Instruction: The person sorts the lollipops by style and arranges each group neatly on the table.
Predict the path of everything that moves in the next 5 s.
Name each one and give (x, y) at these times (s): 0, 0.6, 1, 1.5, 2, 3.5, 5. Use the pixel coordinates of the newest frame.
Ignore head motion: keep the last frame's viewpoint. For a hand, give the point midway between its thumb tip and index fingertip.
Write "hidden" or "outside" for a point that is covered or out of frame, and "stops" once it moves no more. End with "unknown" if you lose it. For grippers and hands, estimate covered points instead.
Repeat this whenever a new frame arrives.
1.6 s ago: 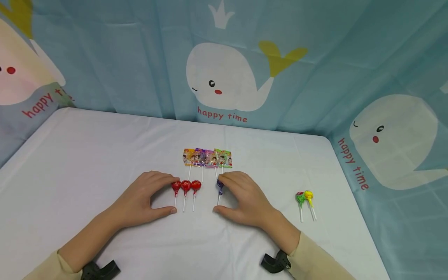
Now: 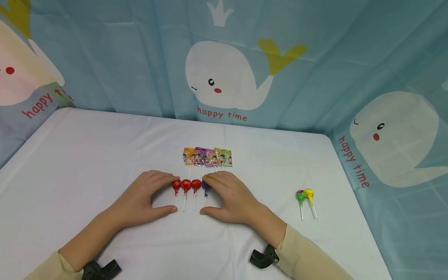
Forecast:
right hand: (196, 196) (196, 196) (197, 196) (198, 196) (198, 197) (228, 192) (281, 195)

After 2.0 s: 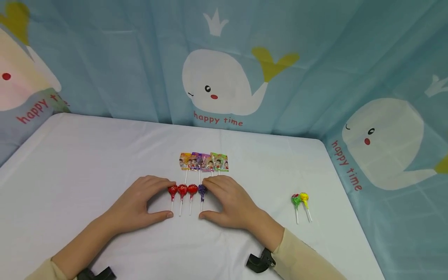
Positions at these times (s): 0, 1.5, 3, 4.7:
right hand: (195, 201) (225, 196) (276, 199) (291, 210)

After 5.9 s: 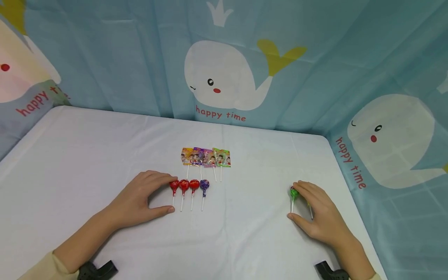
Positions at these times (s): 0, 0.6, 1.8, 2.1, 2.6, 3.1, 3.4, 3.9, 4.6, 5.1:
green round lollipop: (293, 195) (285, 192) (262, 188) (254, 188) (240, 187) (229, 187) (222, 189) (215, 189) stops
right hand: (288, 202) (279, 198) (255, 195) (247, 195) (233, 195) (222, 196) (216, 196) (208, 196) stops

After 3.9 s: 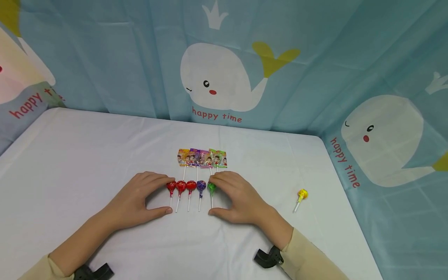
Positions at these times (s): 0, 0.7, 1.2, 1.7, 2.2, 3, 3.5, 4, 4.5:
right hand: (204, 197) (203, 198) (203, 198) (204, 197) (206, 197) (218, 196) (221, 197) (231, 196) (244, 197)

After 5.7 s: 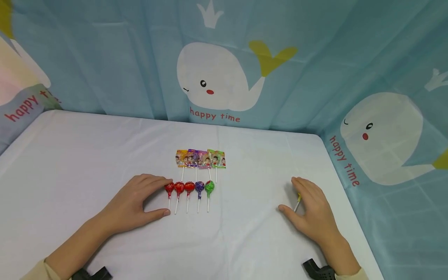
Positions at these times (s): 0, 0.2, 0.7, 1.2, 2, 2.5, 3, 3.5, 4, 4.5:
yellow round lollipop: (300, 198) (300, 198) (301, 195) (300, 196) (297, 197) (297, 196) (292, 191) (286, 189) (277, 187) (268, 185)
right hand: (282, 194) (287, 195) (296, 200) (294, 201) (290, 204) (290, 204) (287, 198) (281, 197) (271, 194) (262, 194)

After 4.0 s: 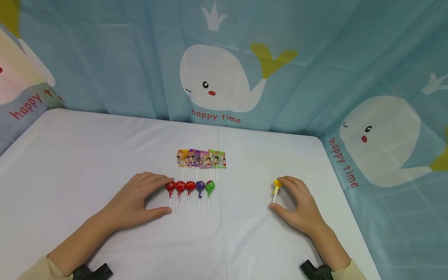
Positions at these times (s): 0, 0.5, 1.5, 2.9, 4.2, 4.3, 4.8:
yellow round lollipop: (277, 187) (268, 185) (246, 185) (220, 188) stops
right hand: (271, 194) (262, 194) (239, 194) (212, 196) (216, 189) (216, 189) (220, 193)

